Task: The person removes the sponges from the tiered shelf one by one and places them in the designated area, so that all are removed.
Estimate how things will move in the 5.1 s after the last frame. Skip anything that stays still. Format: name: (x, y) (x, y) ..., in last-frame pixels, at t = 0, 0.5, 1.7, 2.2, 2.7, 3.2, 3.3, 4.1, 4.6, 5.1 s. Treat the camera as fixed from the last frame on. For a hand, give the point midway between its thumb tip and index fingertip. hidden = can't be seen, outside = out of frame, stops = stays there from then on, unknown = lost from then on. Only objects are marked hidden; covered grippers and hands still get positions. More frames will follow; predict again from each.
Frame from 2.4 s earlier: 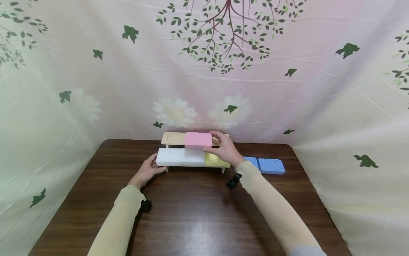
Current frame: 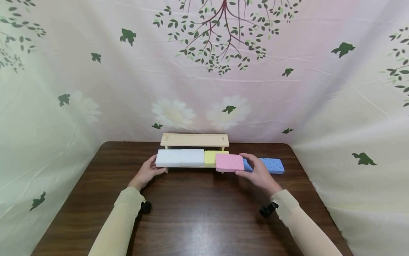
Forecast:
pink sponge: (229, 163) (233, 168) (245, 180) stops
right hand: (241, 164) (244, 169) (257, 182) (259, 183) (260, 183) (260, 183) (261, 183) (262, 180) (252, 171) (240, 166)

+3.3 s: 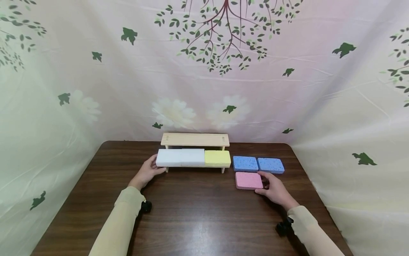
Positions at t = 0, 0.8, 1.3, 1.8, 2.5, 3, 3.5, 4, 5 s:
right hand: (261, 183) (262, 179) (252, 171) (240, 166) (232, 160) (229, 159) (227, 158) (227, 159) (232, 161)

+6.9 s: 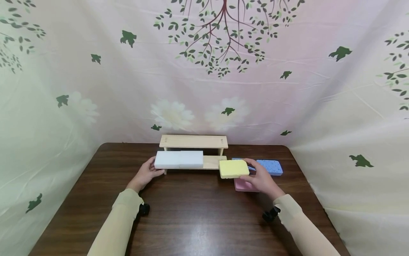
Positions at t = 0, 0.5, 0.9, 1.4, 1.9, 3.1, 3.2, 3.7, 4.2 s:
yellow sponge: (234, 169) (241, 171) (245, 174) (252, 174) (260, 175) (277, 180) (278, 180) (277, 183) (275, 183)
right hand: (245, 170) (252, 173) (257, 174) (264, 175) (273, 176) (290, 182) (291, 183) (290, 186) (288, 187)

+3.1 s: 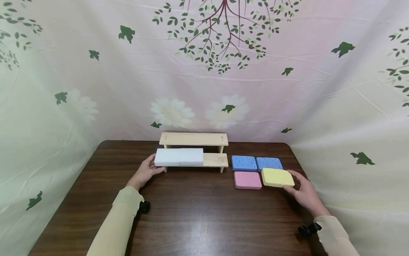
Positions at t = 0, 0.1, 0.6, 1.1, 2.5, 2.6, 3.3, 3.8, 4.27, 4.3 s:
right hand: (291, 180) (291, 181) (290, 183) (289, 185) (289, 184) (289, 184) (291, 184) (289, 176) (277, 167) (275, 166)

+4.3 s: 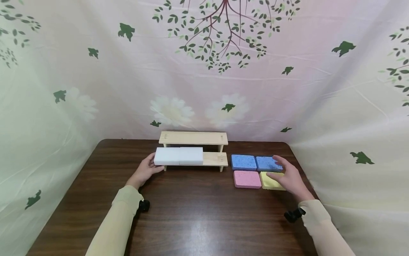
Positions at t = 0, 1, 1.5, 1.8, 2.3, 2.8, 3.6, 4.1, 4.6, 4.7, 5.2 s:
right hand: (275, 166) (241, 160) (226, 159) (220, 159) (213, 158) (208, 158) (204, 156) stops

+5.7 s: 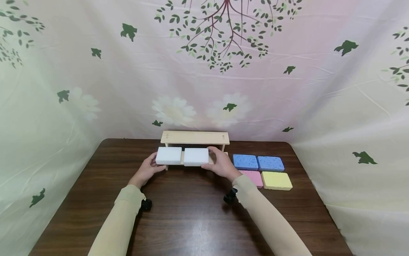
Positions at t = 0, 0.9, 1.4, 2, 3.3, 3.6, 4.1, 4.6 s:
white sponge: (196, 156) (202, 161) (207, 164) (214, 168) (229, 178) (232, 181) (239, 186) (245, 194)
right hand: (207, 157) (213, 162) (218, 164) (225, 169) (241, 180) (244, 183) (251, 189) (258, 196)

